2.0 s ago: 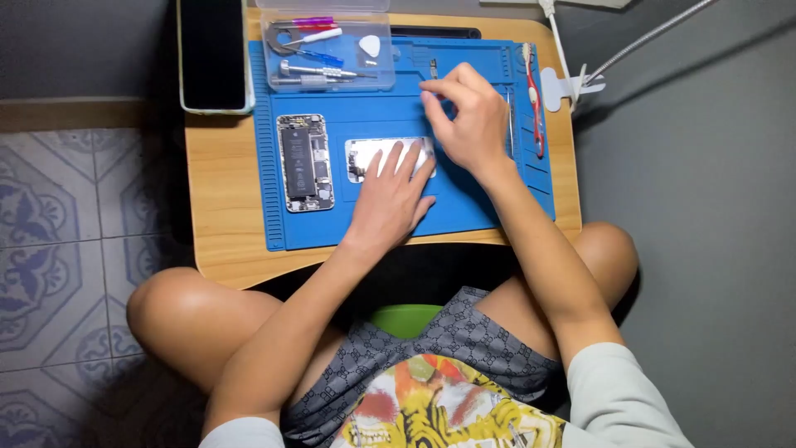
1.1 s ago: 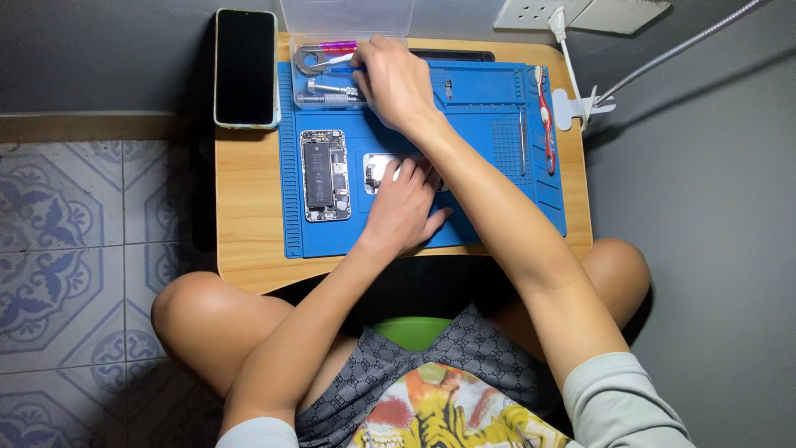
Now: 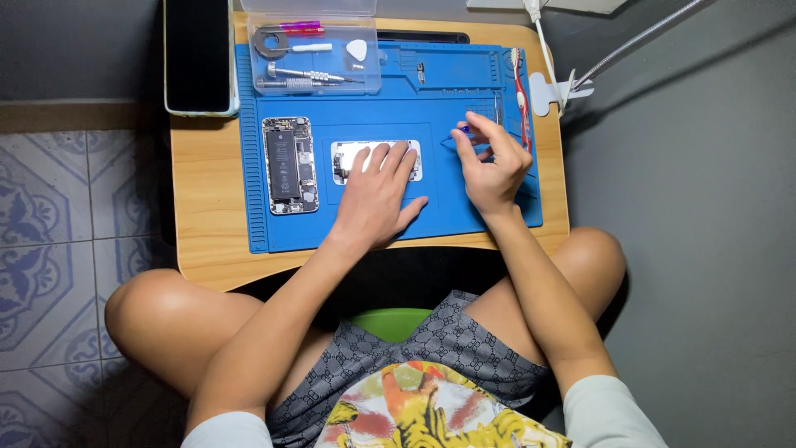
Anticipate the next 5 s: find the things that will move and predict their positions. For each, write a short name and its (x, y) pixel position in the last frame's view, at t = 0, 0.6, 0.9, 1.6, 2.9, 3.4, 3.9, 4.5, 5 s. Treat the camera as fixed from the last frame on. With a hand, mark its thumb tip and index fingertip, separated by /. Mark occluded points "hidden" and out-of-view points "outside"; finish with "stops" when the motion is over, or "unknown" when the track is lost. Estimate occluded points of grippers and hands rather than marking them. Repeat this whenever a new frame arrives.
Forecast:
small blue screwdriver: (460, 132) (456, 131) (454, 123) (450, 128) (435, 135) (431, 138) (429, 140) (428, 142) (430, 134)
right hand: (458, 127)/(466, 112) (449, 132)/(458, 117) (449, 134)/(463, 104) (442, 138)/(459, 109) (425, 147)/(441, 121) (422, 146)/(433, 126) (426, 137)/(429, 132) (424, 140)/(425, 130) (433, 135)/(428, 119)

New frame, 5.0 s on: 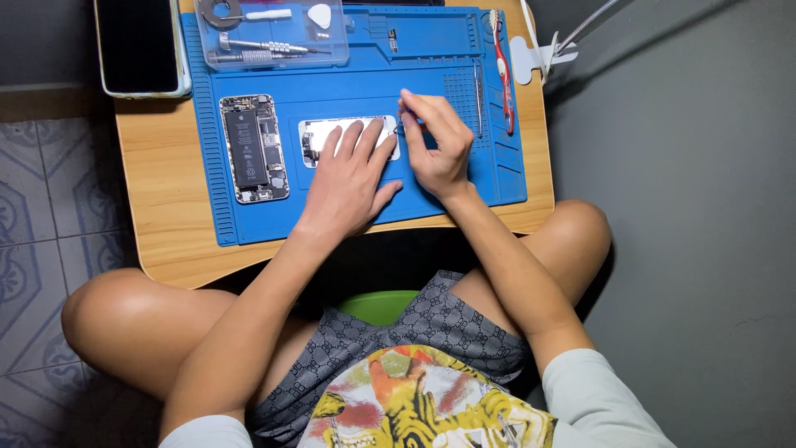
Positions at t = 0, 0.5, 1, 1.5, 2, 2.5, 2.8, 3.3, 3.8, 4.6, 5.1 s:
small blue screwdriver: (402, 109) (404, 114) (404, 111) (402, 113) (400, 111) (409, 110) (427, 110) (418, 108) (410, 113) (404, 116) (404, 115)
right hand: (407, 110)/(399, 93) (401, 117)/(399, 95) (405, 115)/(400, 94) (398, 116)/(397, 94) (399, 117)/(395, 93) (406, 113)/(408, 86) (426, 109)/(444, 78) (415, 108)/(425, 80) (408, 114)/(411, 88) (405, 115)/(399, 94) (402, 115)/(401, 90)

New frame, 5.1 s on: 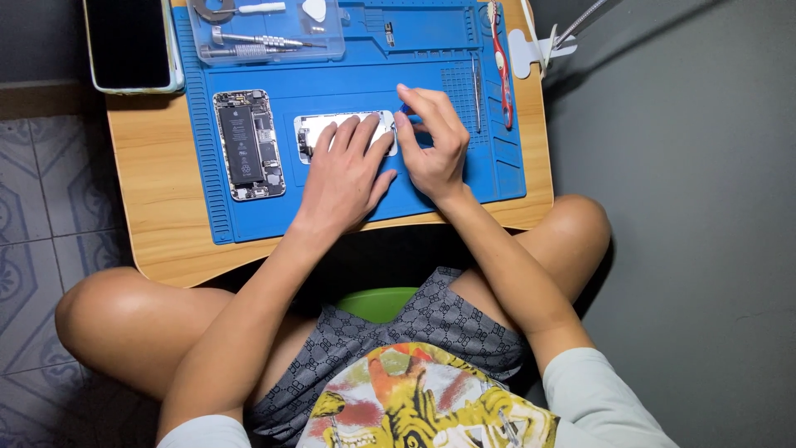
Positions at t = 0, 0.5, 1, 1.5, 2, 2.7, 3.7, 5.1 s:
small blue screwdriver: (402, 109) (403, 109) (403, 109) (402, 110) (399, 113) (401, 110) (398, 111) (423, 108)
left hand: (394, 169)/(390, 137) (394, 170)/(391, 136) (394, 169)/(391, 135) (394, 171)/(391, 136) (394, 172)/(387, 133) (395, 173)/(387, 132) (394, 173)/(387, 132) (390, 151)/(386, 146)
right hand: (400, 110)/(399, 84) (402, 111)/(403, 83) (403, 110)/(405, 82) (404, 110)/(403, 83) (399, 113)/(397, 96) (407, 105)/(400, 86) (397, 111)/(396, 92) (418, 104)/(431, 75)

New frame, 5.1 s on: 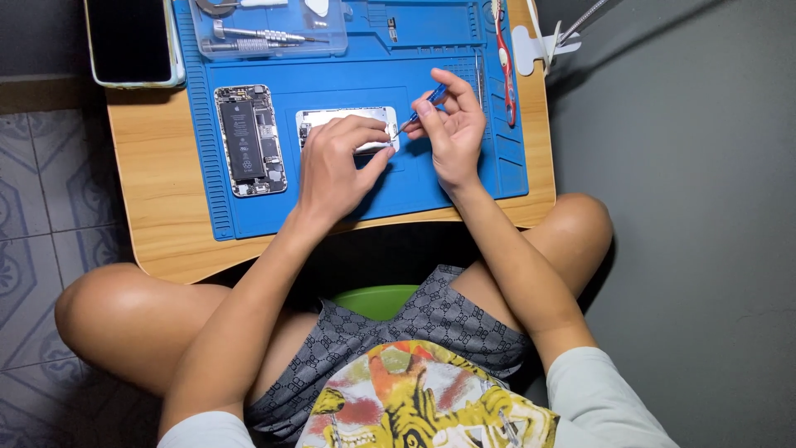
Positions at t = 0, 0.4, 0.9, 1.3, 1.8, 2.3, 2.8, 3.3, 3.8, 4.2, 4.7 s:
small blue screwdriver: (425, 106) (423, 106) (420, 108) (426, 102) (379, 71) (257, 6) (250, 12) (255, 17) stops
left hand: (392, 149)/(388, 144) (394, 145)/(391, 146) (390, 143)/(388, 149) (386, 136)/(387, 138) (376, 130)/(381, 138) (376, 126)/(375, 133) (363, 120)/(367, 121) (373, 123)/(377, 122) (361, 113)/(367, 115) (361, 112)/(361, 111) (359, 110)/(359, 111)
right hand: (420, 102)/(434, 73) (416, 105)/(428, 74) (414, 107)/(426, 77) (438, 96)/(436, 86) (386, 73)/(384, 67) (271, 11)/(264, 5) (270, 15)/(269, 9) (453, 70)/(456, 68) (473, 86)/(474, 73) (470, 102)/(459, 98) (479, 93)/(465, 91)

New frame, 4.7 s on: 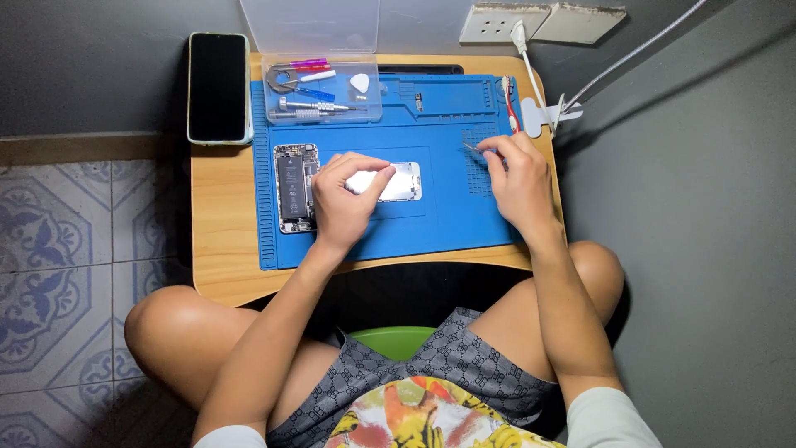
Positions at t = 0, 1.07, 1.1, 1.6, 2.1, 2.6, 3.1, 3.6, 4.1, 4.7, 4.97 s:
metal tweezers: (485, 152) (476, 161) (477, 160) (480, 178) (475, 184) (470, 183) stops
left hand: (390, 164)/(390, 165) (406, 184)/(404, 185) (406, 184)/(404, 185) (418, 192)/(418, 191) stops
right hand: (492, 152)/(480, 150) (458, 156)/(449, 151) (458, 156)/(447, 150) (464, 175)/(451, 181) (460, 180)/(447, 189) (456, 179)/(447, 192) (455, 175)/(442, 190) stops

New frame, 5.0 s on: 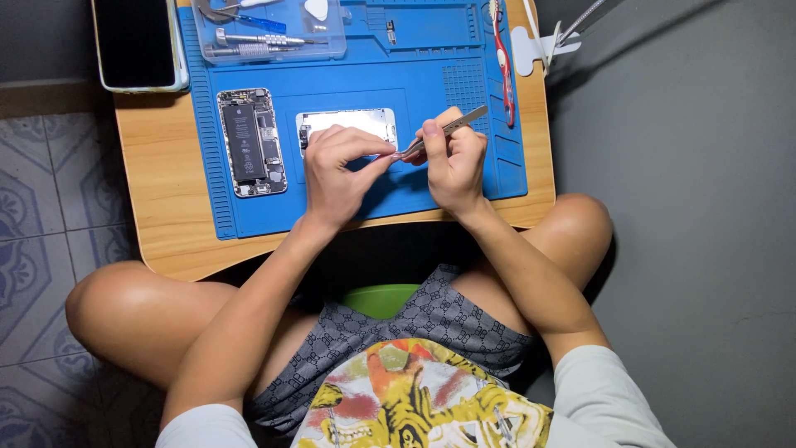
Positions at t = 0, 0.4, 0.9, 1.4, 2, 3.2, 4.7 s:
metal tweezers: (444, 129) (448, 129) (448, 148) (439, 144) (450, 135) (442, 146) (461, 135)
right hand: (429, 120)/(415, 141) (440, 121)/(421, 141) (437, 147)/(425, 147) (417, 145)/(422, 142) (437, 137)/(436, 135) (430, 145)/(431, 143) (439, 138)/(438, 133)

